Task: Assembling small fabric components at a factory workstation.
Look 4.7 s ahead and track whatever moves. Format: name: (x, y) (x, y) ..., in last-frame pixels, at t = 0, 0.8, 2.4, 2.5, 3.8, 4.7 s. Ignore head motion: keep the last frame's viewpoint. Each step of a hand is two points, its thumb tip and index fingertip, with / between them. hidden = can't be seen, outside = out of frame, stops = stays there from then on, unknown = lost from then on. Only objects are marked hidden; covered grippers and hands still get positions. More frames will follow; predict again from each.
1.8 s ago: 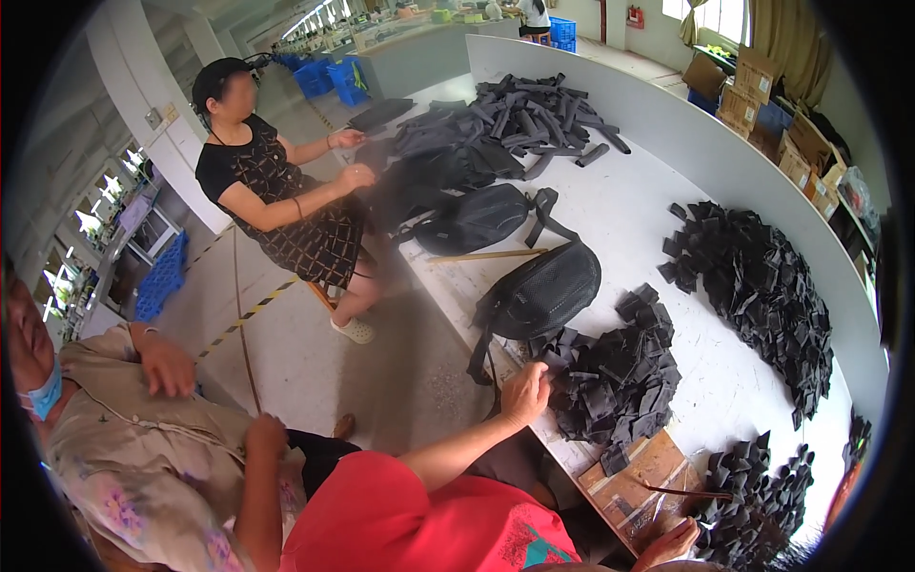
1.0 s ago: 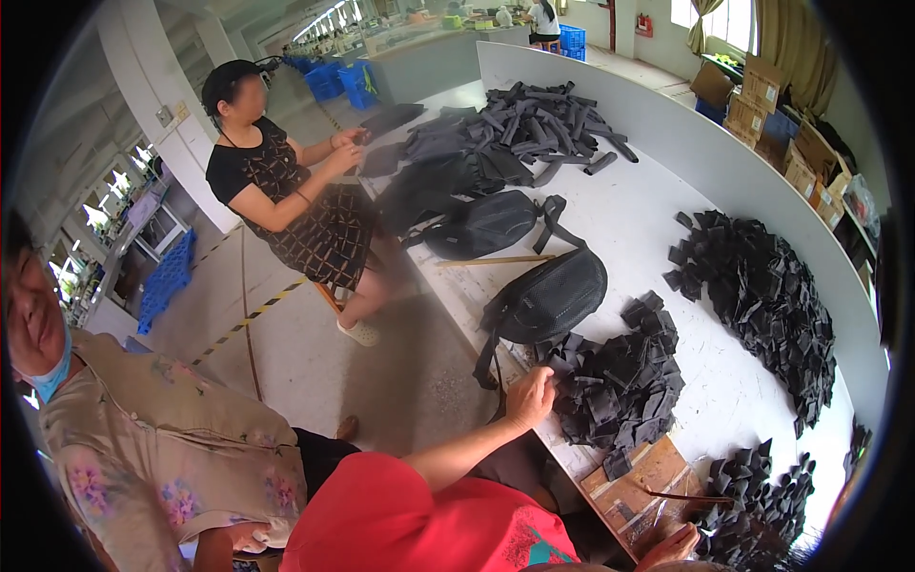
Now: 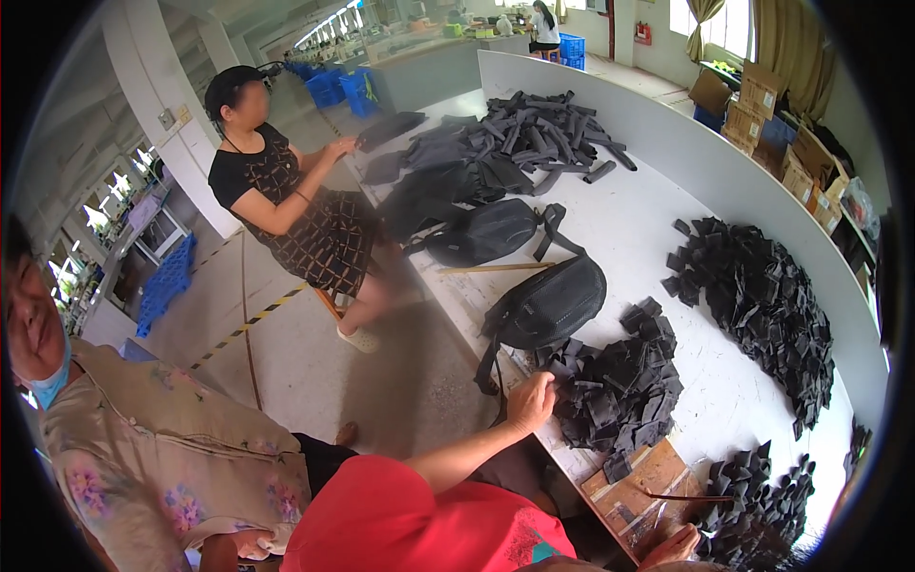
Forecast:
left hand: (550, 388)/(550, 379) (550, 388)/(550, 379) (550, 388)/(551, 378) (549, 388)/(550, 378) (564, 379)/(562, 373) outside
right hand: (680, 535)/(684, 532) (686, 528)/(683, 531) (679, 536)/(682, 531) (679, 536)/(682, 531) (689, 526)/(685, 527) (689, 515)/(686, 519)

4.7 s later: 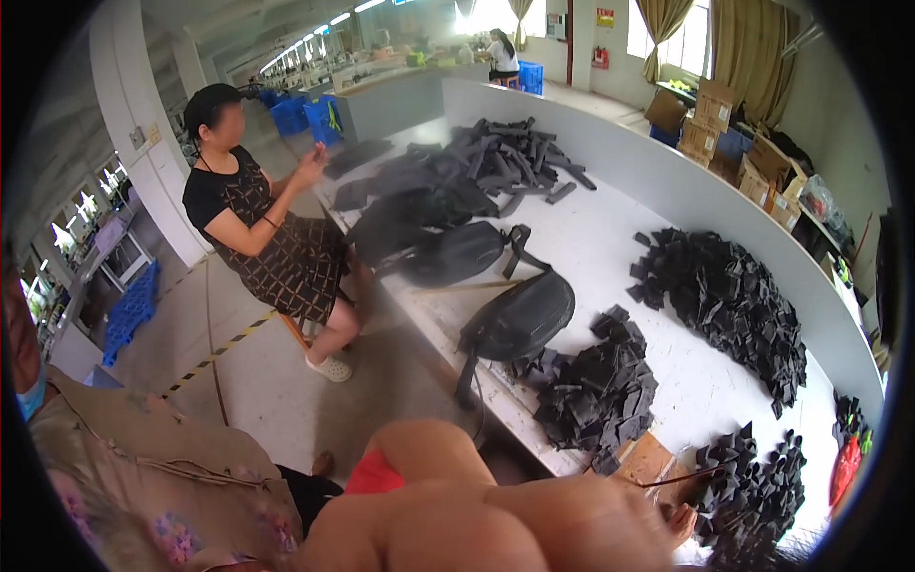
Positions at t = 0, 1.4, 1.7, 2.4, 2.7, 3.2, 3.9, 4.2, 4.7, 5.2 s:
small black fabric piece: hidden hidden hidden (607, 466) (633, 491) (639, 515) (651, 495) (653, 490) (657, 492) (641, 520)
right hand: (683, 505)/(681, 509) (687, 515)/(682, 520) (682, 514)/(678, 516) (652, 517)/(651, 515) (644, 496)/(637, 495) (641, 517)/(634, 518) (653, 495)/(661, 492) (655, 504)/(659, 500) (671, 494)/(663, 490) (656, 510)/(646, 517)

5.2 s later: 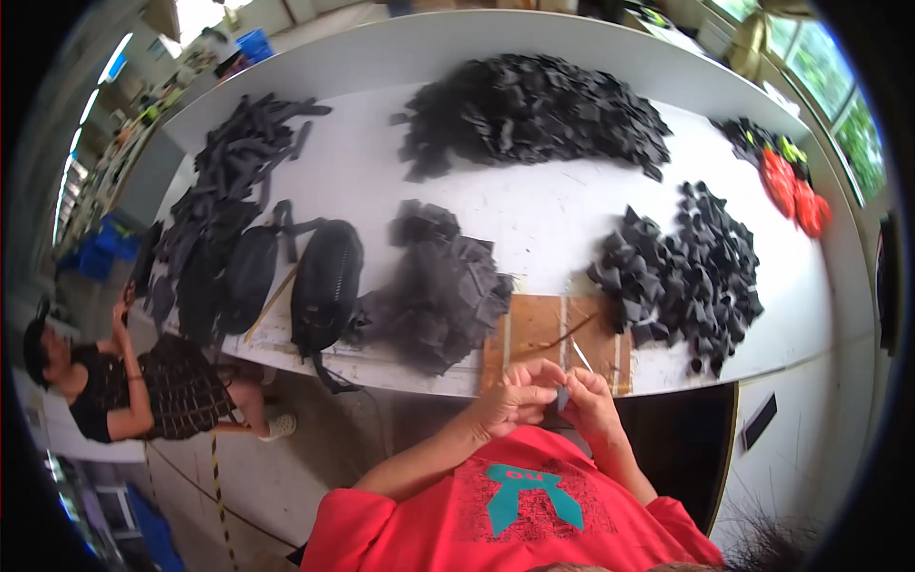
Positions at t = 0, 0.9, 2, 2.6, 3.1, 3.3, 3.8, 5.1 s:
small black fabric piece: (562, 398) (576, 332) (572, 323) (643, 296) hidden hidden hidden hidden
left hand: (554, 389)/(558, 377) (565, 326)/(569, 311) (569, 323)/(573, 318) (518, 344)/(516, 344) (512, 356)/(512, 353) (512, 357)/(513, 350) (490, 317)/(487, 312) (526, 338)/(524, 334)
right hand: (572, 376)/(568, 387) (590, 311)/(581, 333) (582, 334)/(588, 324) (653, 287)/(640, 292) (596, 344)/(600, 343) (600, 344)/(602, 343) (603, 342)/(605, 340) (607, 335)/(608, 334)

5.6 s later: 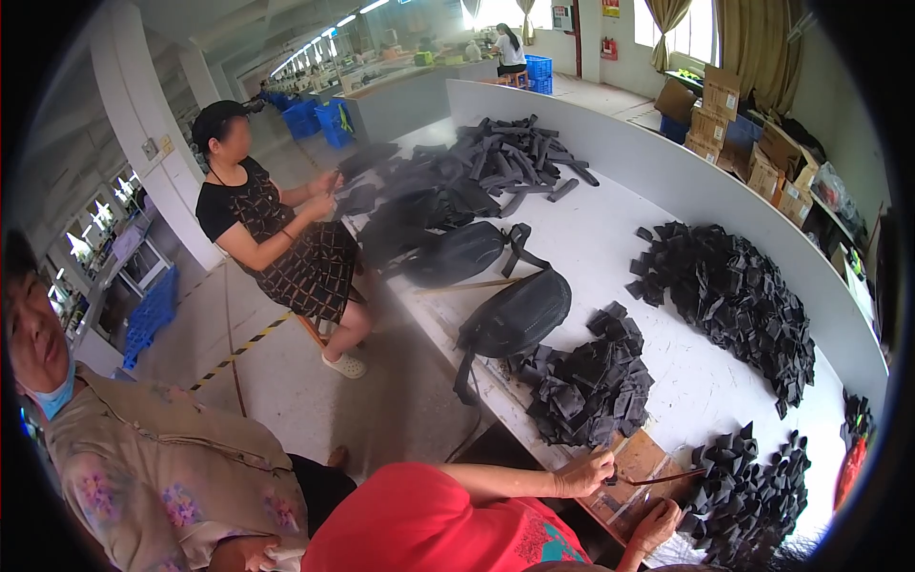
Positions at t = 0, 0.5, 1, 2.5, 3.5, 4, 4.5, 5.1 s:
small black fabric piece: (610, 473) (610, 473) hidden (626, 500) (632, 494) (628, 491) (646, 523) (658, 495)
right hand: (664, 504)/(666, 503) (664, 504)/(665, 503) (664, 503)/(665, 503) (645, 504)/(629, 491) (636, 499)/(640, 496) (630, 497)/(637, 493) (663, 507)/(651, 511) (678, 490)/(662, 499)

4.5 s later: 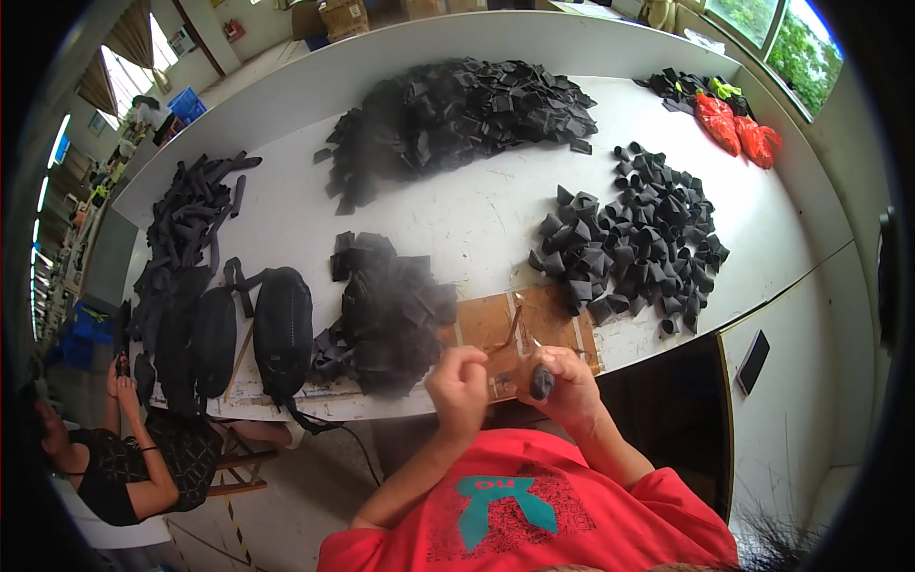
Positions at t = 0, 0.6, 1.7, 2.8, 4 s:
small black fabric piece: (542, 382) (519, 356) (513, 320) (515, 314) (592, 237)
left hand: (472, 361)/(477, 354) (499, 347)/(499, 344) (501, 317)/(499, 286) (507, 314)/(507, 307) (469, 350)/(465, 345)
right hand: (539, 356)/(534, 369) (533, 334)/(528, 353) (523, 303)/(532, 318) (517, 324)/(517, 306) (586, 249)/(575, 259)

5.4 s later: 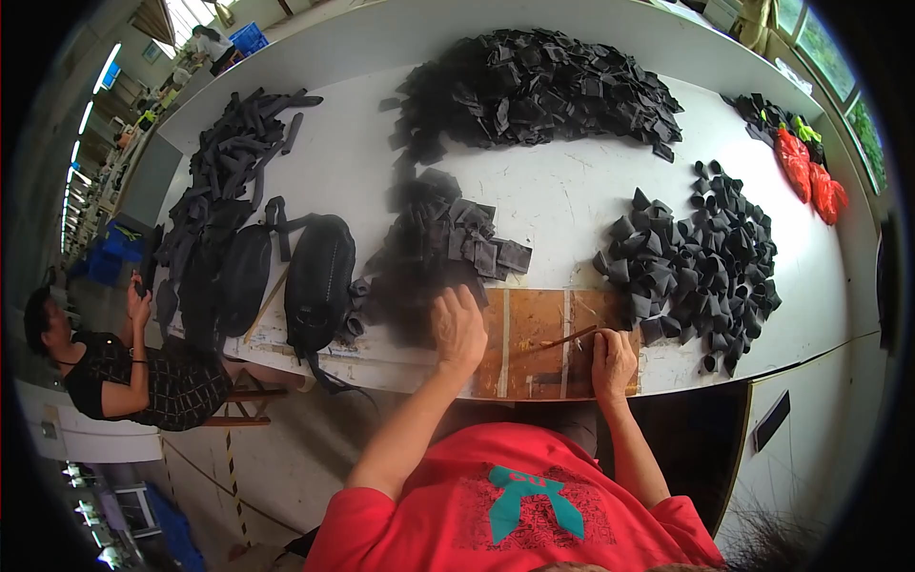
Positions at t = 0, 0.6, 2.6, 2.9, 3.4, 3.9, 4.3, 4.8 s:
small black fabric piece: hidden hidden hidden (522, 301) (570, 360) (554, 391) (557, 391) (560, 386)
handful of black fabric pieces: (455, 286) (448, 293) (472, 347) stops
left hand: (472, 313)/(465, 291) (456, 313)/(459, 299) (535, 303)/(526, 302) (514, 292)/(514, 298) (547, 357)/(548, 365) (542, 378)/(537, 387) (547, 374)/(549, 383) (548, 379)/(554, 384)
right hand: (601, 336)/(603, 335) (599, 336)/(601, 337) (600, 331)/(600, 332) (606, 325)/(608, 326) (588, 354)/(568, 348) (570, 364)/(560, 364) stops

